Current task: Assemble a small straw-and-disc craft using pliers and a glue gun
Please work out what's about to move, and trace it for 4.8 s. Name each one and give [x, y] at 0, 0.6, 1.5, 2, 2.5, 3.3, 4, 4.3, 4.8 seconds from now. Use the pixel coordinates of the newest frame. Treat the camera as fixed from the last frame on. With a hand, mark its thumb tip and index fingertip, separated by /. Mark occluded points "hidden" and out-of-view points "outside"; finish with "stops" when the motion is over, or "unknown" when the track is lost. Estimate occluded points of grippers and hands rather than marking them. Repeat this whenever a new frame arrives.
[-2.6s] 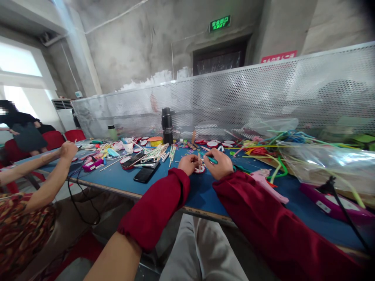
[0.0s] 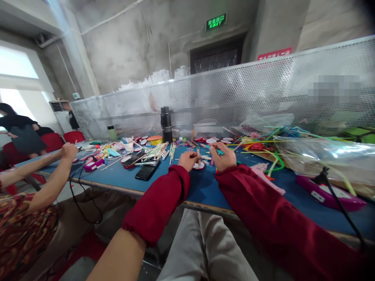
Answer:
right hand: [212, 147]/[210, 148] [211, 149]/[209, 147] [211, 149]/[209, 147] [209, 150]/[210, 150] stops

